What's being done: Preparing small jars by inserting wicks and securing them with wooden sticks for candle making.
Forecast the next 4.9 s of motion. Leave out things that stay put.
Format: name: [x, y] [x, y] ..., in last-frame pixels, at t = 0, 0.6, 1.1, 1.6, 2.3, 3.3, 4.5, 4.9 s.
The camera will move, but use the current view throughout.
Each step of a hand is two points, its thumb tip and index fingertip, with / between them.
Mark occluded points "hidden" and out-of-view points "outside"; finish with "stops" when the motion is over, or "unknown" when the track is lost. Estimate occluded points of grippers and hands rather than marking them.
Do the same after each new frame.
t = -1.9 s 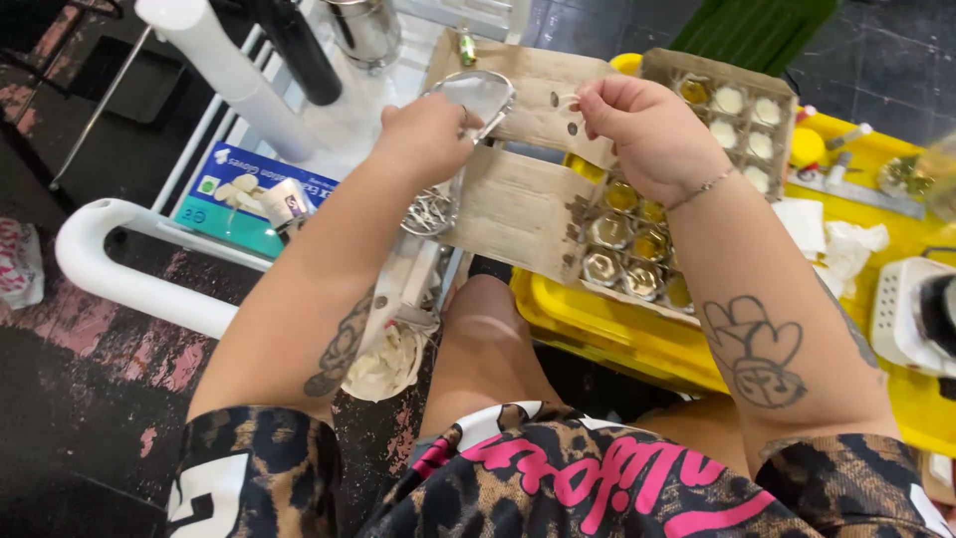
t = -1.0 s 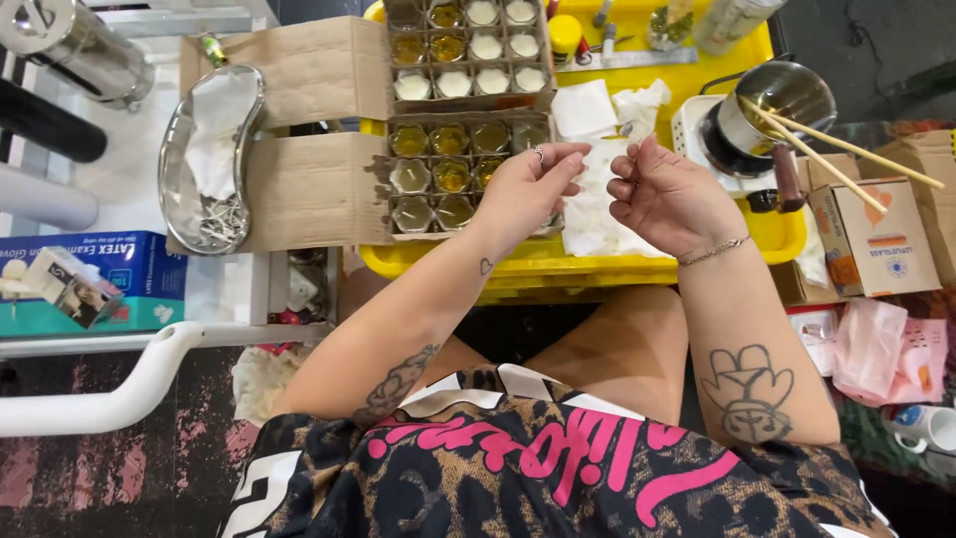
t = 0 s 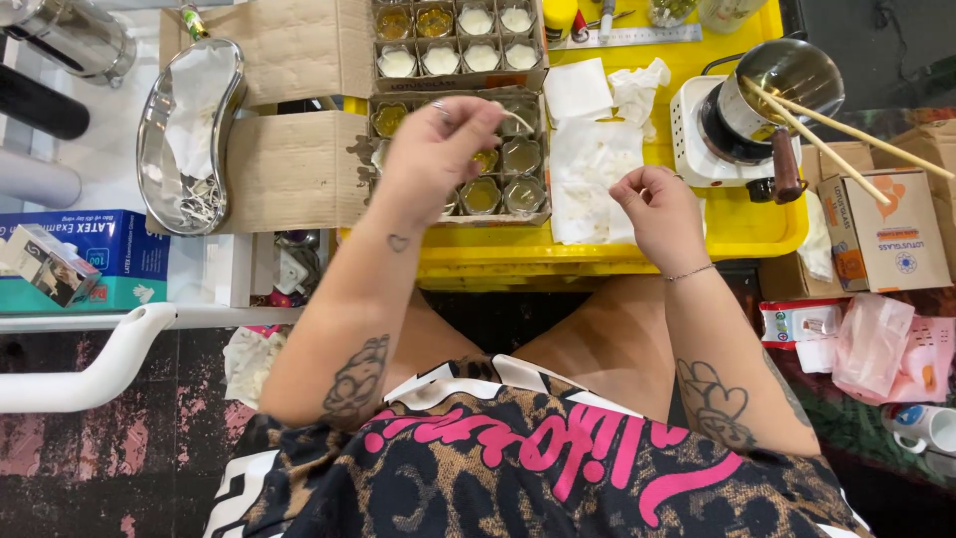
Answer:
short white candle wick: hidden hidden hidden hidden hidden [462, 188] [537, 152] [531, 159]
short white candle wick: [514, 118] [439, 147] [404, 156] [398, 159] [399, 166] [395, 168] [424, 175] [424, 179]
left hand: [494, 113]/[499, 119] [415, 147]/[419, 147] [382, 160]/[388, 159] [378, 166]/[384, 163] [383, 172]/[384, 167] [377, 171]/[381, 168] [406, 179]/[410, 179] [405, 181]/[409, 180]
right hand: [614, 189]/[622, 194] [588, 190]/[597, 186] [470, 214]/[466, 213] [467, 218]/[470, 213] [467, 216]/[470, 214] [477, 188]/[477, 184] [551, 154]/[556, 148] [539, 157]/[540, 155]

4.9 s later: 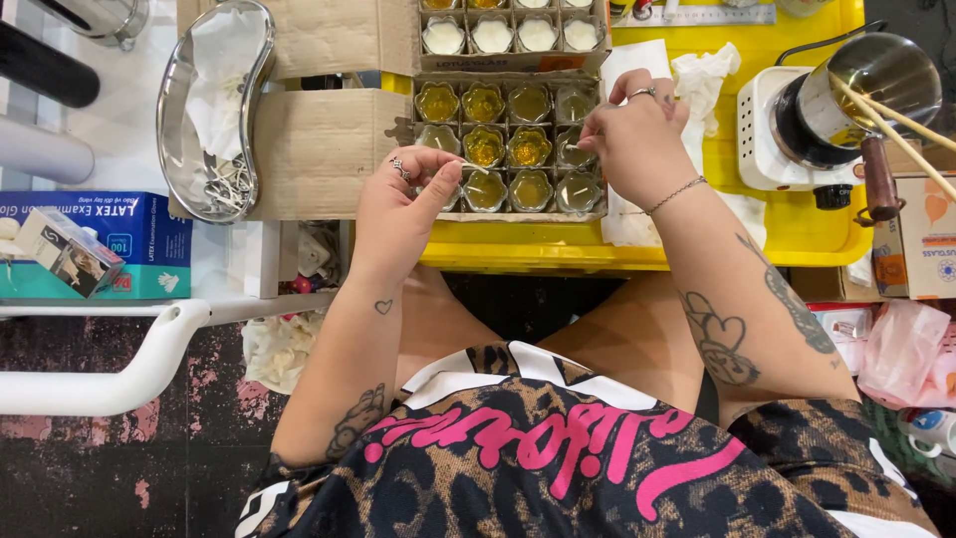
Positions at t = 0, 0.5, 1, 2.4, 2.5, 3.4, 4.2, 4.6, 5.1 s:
short white candle wick: [577, 146] [593, 155] [593, 154] hidden hidden [576, 108] stops
short white candle wick: [474, 167] [473, 167] [470, 167] [466, 169] [467, 168] [509, 165] [558, 169] [556, 168] [569, 149]
left hand: [454, 169]/[457, 168] [453, 169]/[456, 167] [452, 170]/[453, 168] [449, 171]/[452, 169] [450, 171]/[453, 169] [495, 171]/[492, 167] [539, 172]/[539, 169] [542, 177]/[540, 170] [523, 167]/[517, 140]
right hand: [586, 145]/[587, 143] [619, 151]/[624, 147] [627, 149]/[635, 145] [613, 134]/[615, 138] [618, 139]/[615, 137] [614, 132]/[619, 123] [576, 169]/[581, 156] [571, 174]/[576, 160] [589, 155]/[594, 144]

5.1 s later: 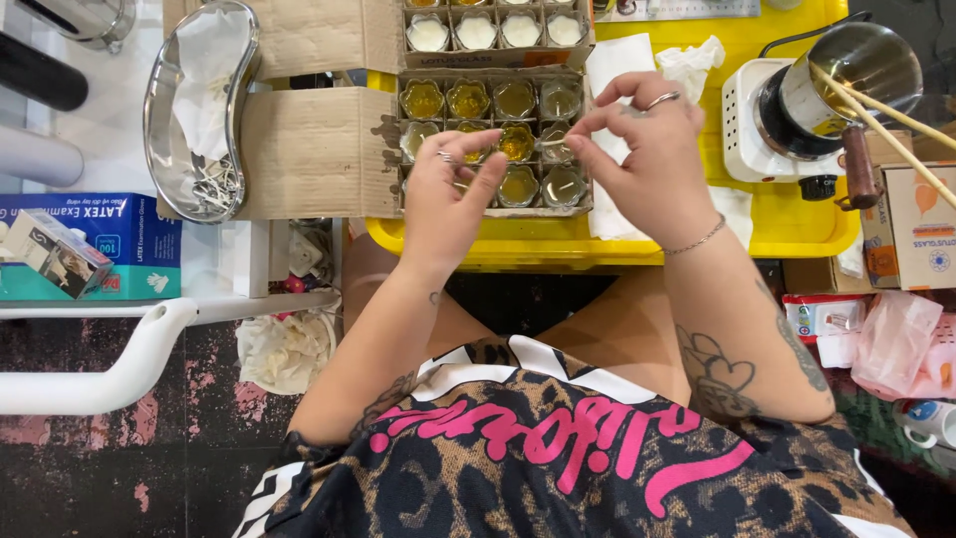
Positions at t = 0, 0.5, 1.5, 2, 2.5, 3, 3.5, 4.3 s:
short white candle wick: [551, 143] [541, 181] [515, 189] stops
left hand: [508, 164]/[502, 137] [451, 179]/[445, 162] [446, 182]/[442, 164] [444, 180]/[440, 162] [444, 181]/[440, 163] [452, 182]/[447, 164] [458, 184]/[454, 167] [452, 193]/[444, 165]
right hand: [574, 150]/[578, 138] [561, 182]/[565, 176] [531, 199]/[529, 187] [532, 201]/[529, 190] [535, 191]/[536, 175] [631, 155]/[634, 141] [591, 152]/[588, 148] [617, 178]/[623, 164]

